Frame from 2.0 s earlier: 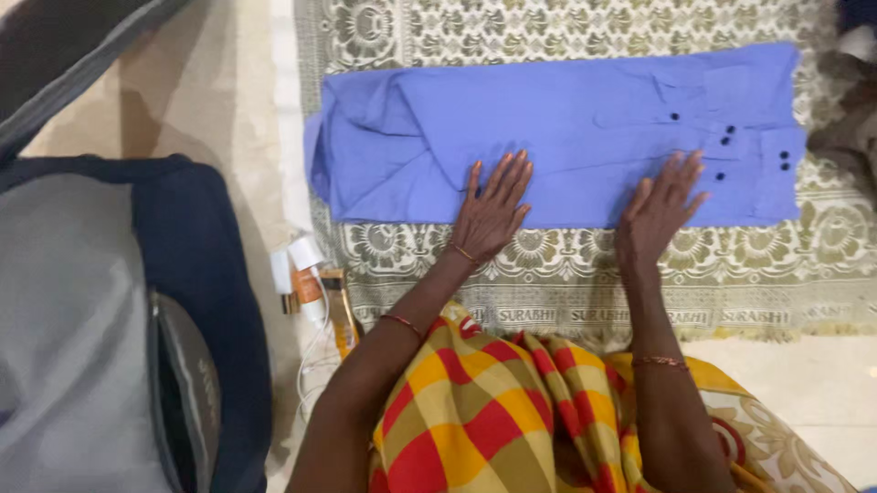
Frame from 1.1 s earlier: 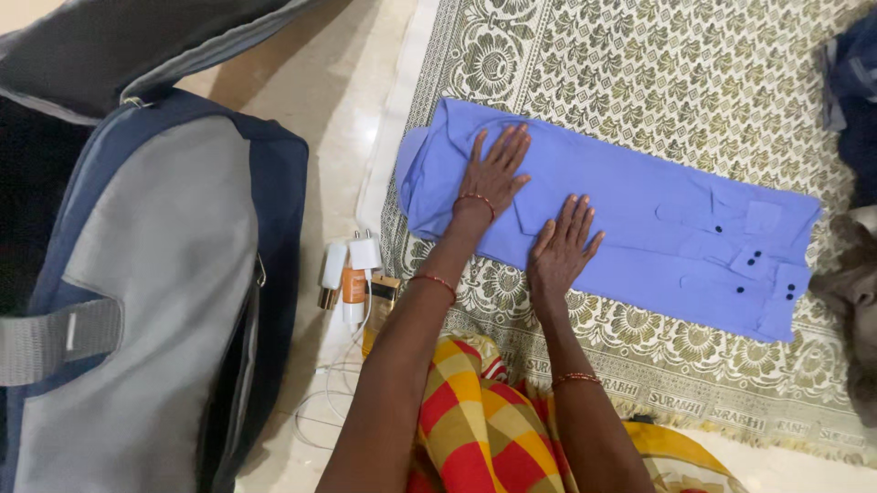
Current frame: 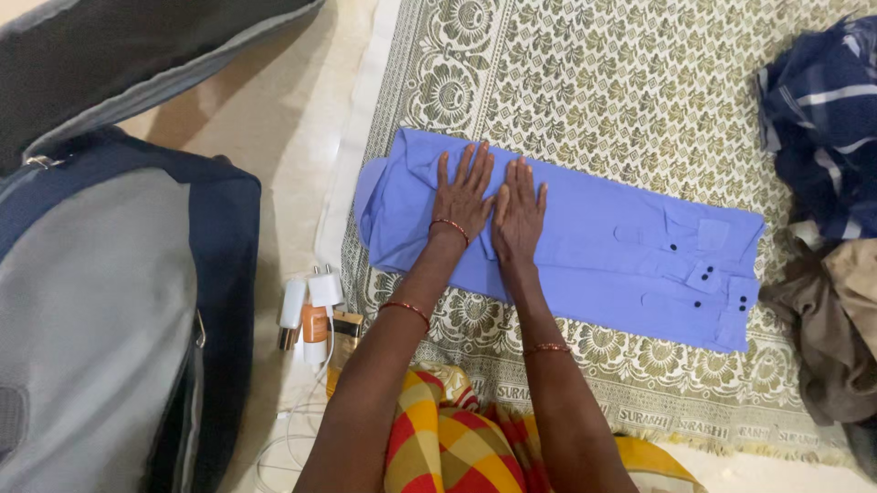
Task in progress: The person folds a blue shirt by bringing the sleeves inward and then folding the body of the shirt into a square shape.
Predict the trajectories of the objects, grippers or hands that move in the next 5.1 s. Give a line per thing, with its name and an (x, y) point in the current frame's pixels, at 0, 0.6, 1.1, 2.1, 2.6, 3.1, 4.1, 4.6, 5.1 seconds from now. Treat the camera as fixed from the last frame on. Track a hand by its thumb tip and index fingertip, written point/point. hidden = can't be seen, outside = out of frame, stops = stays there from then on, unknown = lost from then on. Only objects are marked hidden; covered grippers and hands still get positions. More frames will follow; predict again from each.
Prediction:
blue button-up shirt: (555, 236) (555, 236) (555, 236) (525, 252) (517, 237) (515, 232) (564, 244) (573, 231) (559, 217)
left hand: (494, 196)/(490, 156) (497, 197)/(491, 154) (537, 247)/(547, 200) (648, 227)/(666, 201) (677, 197)/(680, 190) (674, 188)/(669, 185) (500, 191)/(508, 164) (470, 141)/(445, 112) (447, 143)/(451, 127)
right hand: (510, 186)/(520, 163) (587, 196)/(605, 175) (635, 224)/(653, 203) (753, 231)/(749, 230) (717, 220)/(731, 204) (749, 205)/(752, 214) (543, 230)/(555, 206) (535, 145)/(540, 138) (527, 151)/(534, 143)

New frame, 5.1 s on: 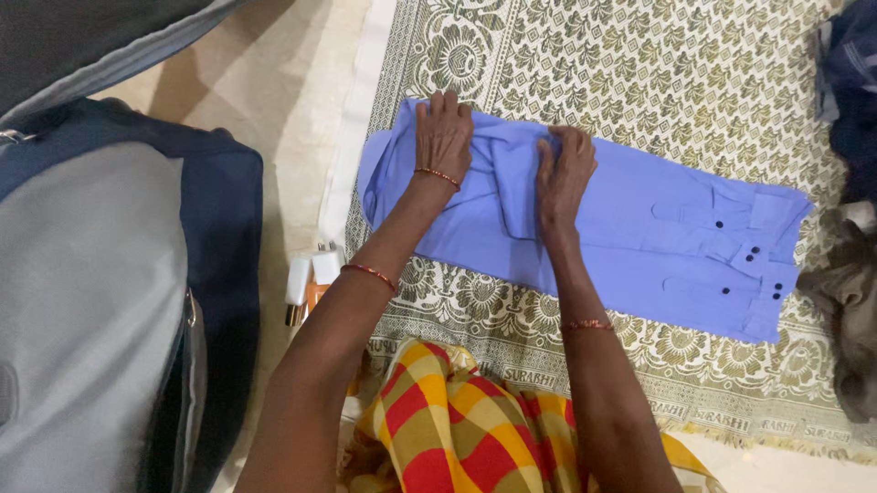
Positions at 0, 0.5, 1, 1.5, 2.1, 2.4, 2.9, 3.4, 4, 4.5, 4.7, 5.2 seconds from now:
blue button-up shirt: (578, 216) (568, 231) (568, 231) (568, 231) (568, 231) (568, 231) (565, 222) (551, 218) (552, 220) (553, 218) (553, 217) (546, 221)
left hand: (457, 137)/(462, 119) (523, 194)/(537, 160) (549, 224)/(553, 178) (604, 252)/(638, 219) (723, 255)/(744, 215) (728, 268)/(740, 219) (738, 277)/(760, 238) (746, 250)/(757, 233) (752, 189)/(737, 178) (768, 204)/(763, 188) (774, 214)/(776, 194) (750, 255)/(782, 224)
right hand: (543, 144)/(551, 136) (536, 195)/(546, 165) (585, 196)/(602, 170) (667, 225)/(696, 201) (766, 206)/(802, 186) (807, 224)/(830, 206) (796, 253)/(802, 249) (778, 260)/(784, 257) (782, 240)/(785, 245) (806, 233)/(805, 244) (807, 232)/(800, 242) (829, 246)/(811, 242)

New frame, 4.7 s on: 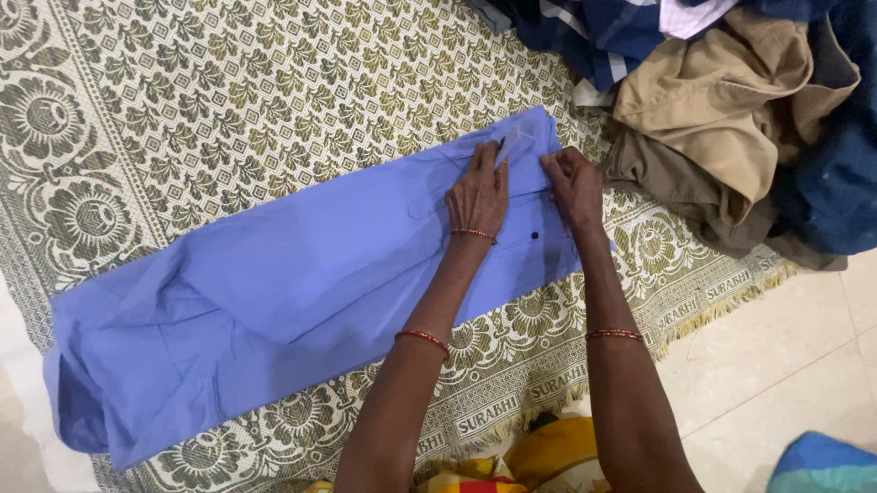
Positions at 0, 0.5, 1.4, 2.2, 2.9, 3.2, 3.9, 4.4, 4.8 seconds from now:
left hand: (502, 163)/(493, 142) (521, 202)/(526, 160) (493, 219)/(486, 175) (387, 276)/(392, 247) (300, 306)/(276, 265) (303, 263)/(282, 221) (184, 256)/(138, 227) (244, 264)/(208, 231) (260, 267)/(231, 229)
right hand: (544, 157)/(550, 167) (564, 162)/(557, 162) (508, 186)/(522, 154) (461, 281)/(485, 247) (366, 284)/(386, 243) (298, 264)/(296, 225) (367, 209)/(386, 174) (289, 250)/(296, 210) (259, 253)/(260, 213)

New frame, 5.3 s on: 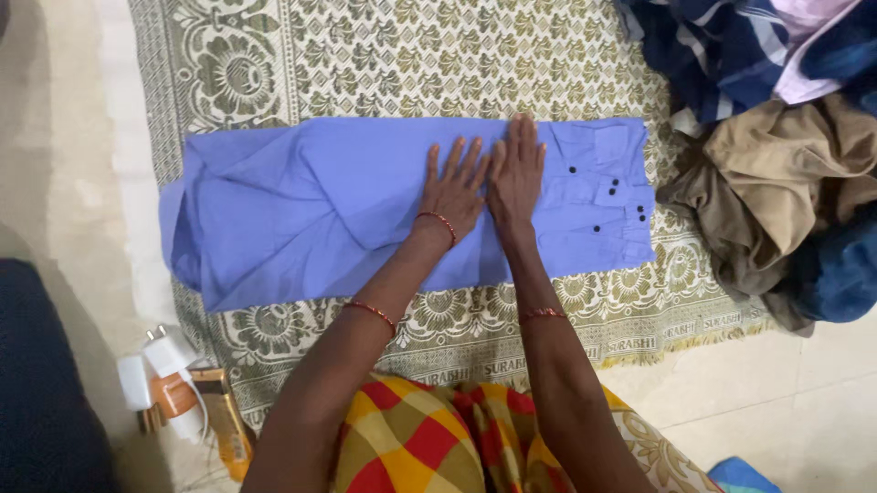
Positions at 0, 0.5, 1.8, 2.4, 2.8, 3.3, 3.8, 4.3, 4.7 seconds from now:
blue button-up shirt: (411, 205) (411, 205) (411, 205) (417, 182) (413, 188) (420, 184) (420, 189) (419, 190) (433, 172)
left hand: (482, 202)/(486, 161) (547, 152)/(563, 121) (567, 218)/(595, 189) (586, 218)/(583, 210) (580, 210)/(573, 204) (583, 204)/(575, 201) (582, 207)/(575, 207) (580, 214)/(583, 210) (563, 248)/(567, 245)
right hand: (501, 146)/(517, 117) (596, 148)/(623, 128) (666, 228)/(659, 204) (647, 221)/(646, 218) (642, 207)/(646, 201) (640, 218)/(646, 209) (643, 231)/(650, 215) (633, 203)/(640, 204) (644, 229)/(650, 211)

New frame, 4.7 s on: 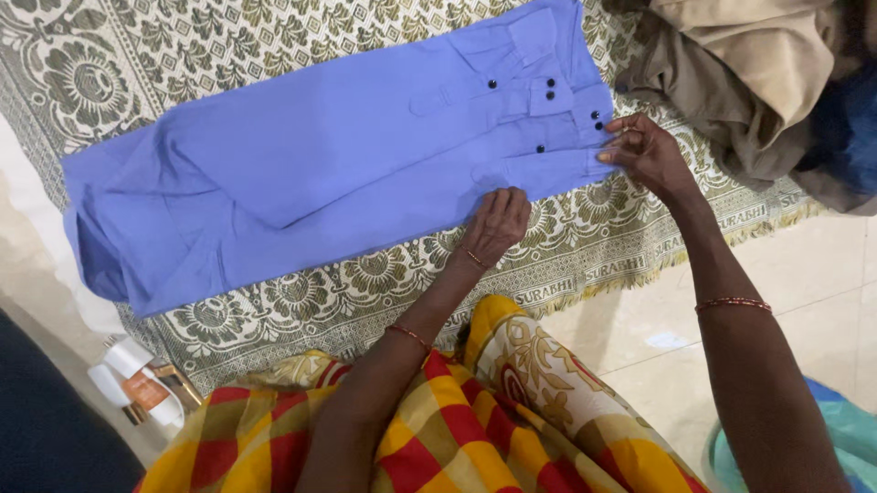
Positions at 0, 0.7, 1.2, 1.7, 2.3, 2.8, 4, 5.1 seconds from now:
blue button-up shirt: (345, 151) (337, 165) (328, 170) (334, 164) (345, 163) (350, 157) (336, 171) (343, 163)
left hand: (510, 201)/(512, 197) (510, 185)/(510, 162) (577, 140)/(579, 132) (552, 151)/(561, 135) (498, 207)/(507, 195) (534, 223)/(541, 179) (556, 152)/(546, 149) (509, 190)/(516, 155)
right hand: (603, 158)/(609, 134) (600, 179)/(602, 161) (592, 170)/(597, 149) (595, 150)/(602, 156) (601, 145)/(610, 152) (548, 199)/(558, 167) (579, 120)/(609, 123) (603, 114)/(616, 108)

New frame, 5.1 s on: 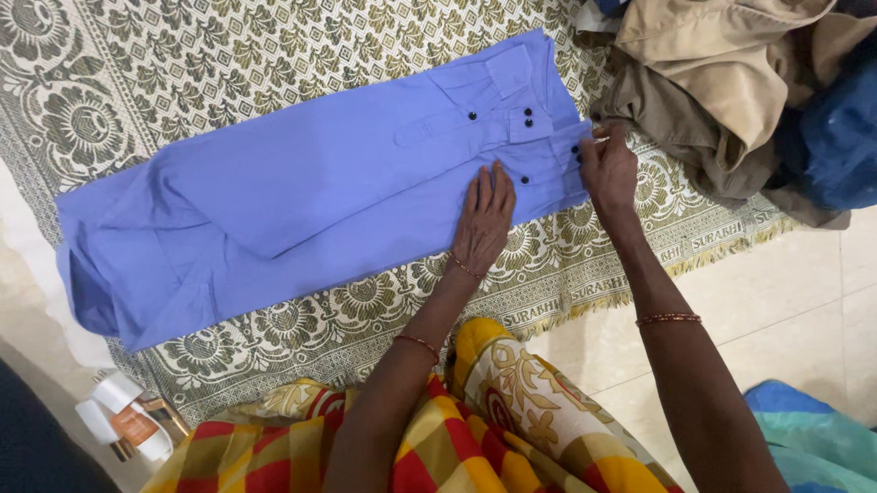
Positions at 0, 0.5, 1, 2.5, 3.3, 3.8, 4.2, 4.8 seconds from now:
left hand: (497, 210)/(503, 177) (518, 199)/(507, 158) (519, 202)/(517, 161) (476, 102)/(478, 94) (479, 89)/(480, 71) (484, 103)/(488, 86) (506, 118)/(501, 88) (492, 119)/(488, 72)
right hand: (586, 137)/(598, 132) (585, 137)/(601, 130) (537, 177)/(546, 140) (537, 100)/(550, 94) (522, 130)/(545, 114) (531, 81)/(542, 75) (548, 62)/(543, 85) (537, 56)/(550, 59)

